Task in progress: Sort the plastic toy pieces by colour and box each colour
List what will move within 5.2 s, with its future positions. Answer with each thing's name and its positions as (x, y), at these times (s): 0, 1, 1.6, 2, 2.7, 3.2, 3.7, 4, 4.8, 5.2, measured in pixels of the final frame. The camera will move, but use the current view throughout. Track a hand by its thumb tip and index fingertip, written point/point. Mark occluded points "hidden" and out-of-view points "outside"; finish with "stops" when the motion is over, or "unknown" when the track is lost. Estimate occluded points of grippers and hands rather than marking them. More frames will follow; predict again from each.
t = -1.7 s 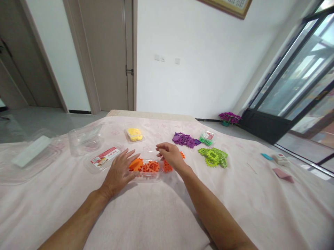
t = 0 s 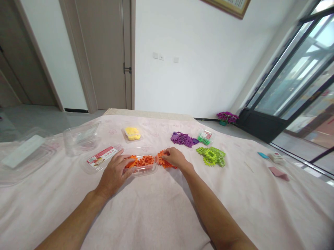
orange lattice toy piece: (163, 158) (144, 160) (139, 154) (138, 153) (139, 154) (140, 158) hidden hidden hidden hidden
orange lattice toy piece: hidden hidden hidden hidden hidden hidden (166, 153) (166, 157) (147, 159) (144, 159)
right hand: (163, 157)/(165, 158) (155, 153)/(153, 152) (147, 160)/(143, 154) (145, 158)/(143, 159) (146, 157)/(144, 157) (146, 154)/(144, 158) (168, 155)/(169, 149) (169, 164)/(169, 154) (156, 154)/(154, 153) (151, 161)/(147, 162)

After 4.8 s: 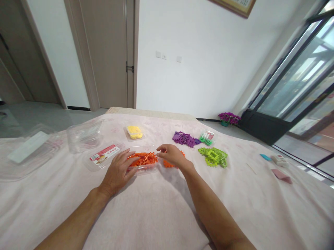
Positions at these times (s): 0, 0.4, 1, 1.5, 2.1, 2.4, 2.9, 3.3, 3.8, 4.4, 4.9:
orange toothed toy piece: hidden hidden hidden (167, 159) (170, 158) (165, 154) (164, 153) (154, 146) (146, 158) hidden hidden
left hand: (137, 167)/(139, 158) (137, 167)/(140, 158) (137, 167)/(140, 159) (137, 167)/(139, 158) (137, 167)/(139, 158) (137, 167)/(139, 158) (127, 158)/(130, 149) (127, 157)/(129, 148) (133, 163)/(139, 157) (132, 162)/(135, 153) (132, 161)/(135, 153)
right hand: (159, 154)/(157, 152) (154, 160)/(149, 161) (161, 150)/(158, 149) (169, 162)/(172, 156) (173, 157)/(171, 152) (168, 152)/(168, 149) (165, 155)/(167, 150) (153, 148)/(156, 145) (156, 148)/(153, 145) (182, 154)/(180, 149) (183, 149)/(182, 149)

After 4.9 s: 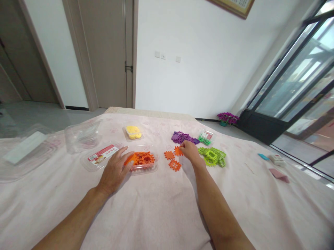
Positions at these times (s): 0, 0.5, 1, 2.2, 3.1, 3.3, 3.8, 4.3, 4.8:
small orange toothed square piece: (178, 151) (145, 160) (145, 160) (145, 160) (145, 160) (145, 160) (145, 160) (145, 160) hidden
small orange toothed square piece: (169, 155) (169, 155) (169, 155) (169, 155) (169, 155) (170, 152) (171, 165) (159, 149) (140, 161)
orange open-frame toy piece: (175, 165) (175, 165) (175, 165) (175, 165) (175, 165) (175, 165) (176, 168) (163, 158) (145, 172)
left hand: (131, 161)/(134, 153) (131, 161)/(131, 148) (135, 166)/(140, 158) (133, 165)/(139, 156) (128, 160)/(132, 151) (128, 160)/(133, 151) (128, 160)/(132, 152) (128, 159)/(131, 152) (134, 162)/(135, 156)
right hand: (182, 149)/(181, 148) (152, 148)/(152, 145) (158, 149)/(156, 146) (164, 149)/(161, 147) (170, 159)/(171, 154) (173, 153)/(173, 155) (176, 169)/(174, 162) (160, 153)/(163, 155) (142, 169)/(146, 167)

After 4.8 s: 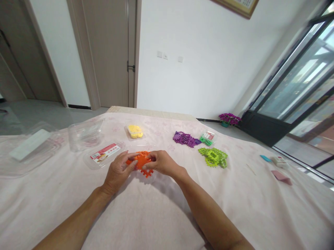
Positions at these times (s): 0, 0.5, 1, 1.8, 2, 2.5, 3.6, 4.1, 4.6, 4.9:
clear lid with red and white label: (105, 153) (105, 153) (105, 153) (103, 155) (102, 154) (100, 155) (105, 156) (116, 154) (136, 162) (141, 157)
small orange toothed square piece: (141, 160) (133, 155) (133, 156) (133, 158) (133, 158) hidden hidden hidden hidden hidden
orange open-frame toy piece: (147, 171) (148, 157) (144, 157) hidden hidden hidden hidden hidden hidden hidden
left hand: (136, 161)/(137, 155) (128, 154)/(129, 150) (136, 162)/(140, 158) (114, 157)/(105, 150) (115, 155)/(101, 150) (103, 154)/(90, 151) (91, 151)/(90, 148) (108, 146)/(103, 142) (130, 149)/(128, 145) (134, 148)/(132, 143)
right hand: (144, 168)/(148, 166) (154, 152)/(153, 147) (150, 159)/(147, 157) (157, 151)/(153, 151) (161, 147)/(158, 146) (164, 149)/(160, 147) (162, 153)/(157, 155) (163, 150)/(159, 151) (163, 149)/(159, 147) (164, 148)/(159, 147)

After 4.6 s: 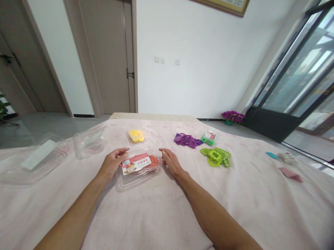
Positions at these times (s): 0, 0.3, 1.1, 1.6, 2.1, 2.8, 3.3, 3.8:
clear plastic box for orange pieces: (146, 165) (146, 165) (144, 166) (144, 168) (145, 166) (144, 166) (164, 145) (160, 133)
clear lid with red and white label: (137, 166) (142, 161) (144, 159) (145, 160) (145, 160) (145, 160) (165, 141) (160, 129)
left hand: (130, 153)/(129, 149) (135, 152)/(133, 148) (133, 157)/(127, 159) (133, 161)/(126, 172) (132, 165)/(126, 172) (130, 162)/(126, 170) (132, 164)/(133, 162) (132, 165)/(134, 166)
right hand: (163, 152)/(159, 150) (164, 151)/(159, 150) (159, 150)/(156, 153) (158, 150)/(159, 155) (157, 151)/(157, 154) (158, 150)/(160, 157) (171, 146)/(170, 149) unknown

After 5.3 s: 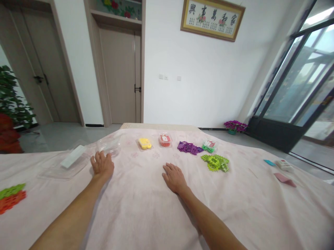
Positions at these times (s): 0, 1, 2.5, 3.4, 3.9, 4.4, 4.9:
empty clear plastic box: (108, 149) (141, 154) (146, 164) (187, 151) (237, 157) (224, 160) (206, 160)
clear lid with white label: (110, 146) (139, 146) (121, 158) (127, 157) stops
pile of lime green toy pieces: (216, 162) (216, 162) (216, 162) (216, 162) (216, 162) (216, 162) (205, 162)
left hand: (110, 161)/(110, 157) (143, 153)/(143, 148) (124, 158)/(126, 157) (143, 157)/(143, 156) (148, 163)/(149, 162) stops
right hand: (164, 174)/(163, 167) (169, 160)/(165, 159) (160, 162)/(159, 156) (188, 154)/(189, 145) (241, 162)/(243, 151) (234, 167)/(229, 154) (218, 168)/(213, 155)

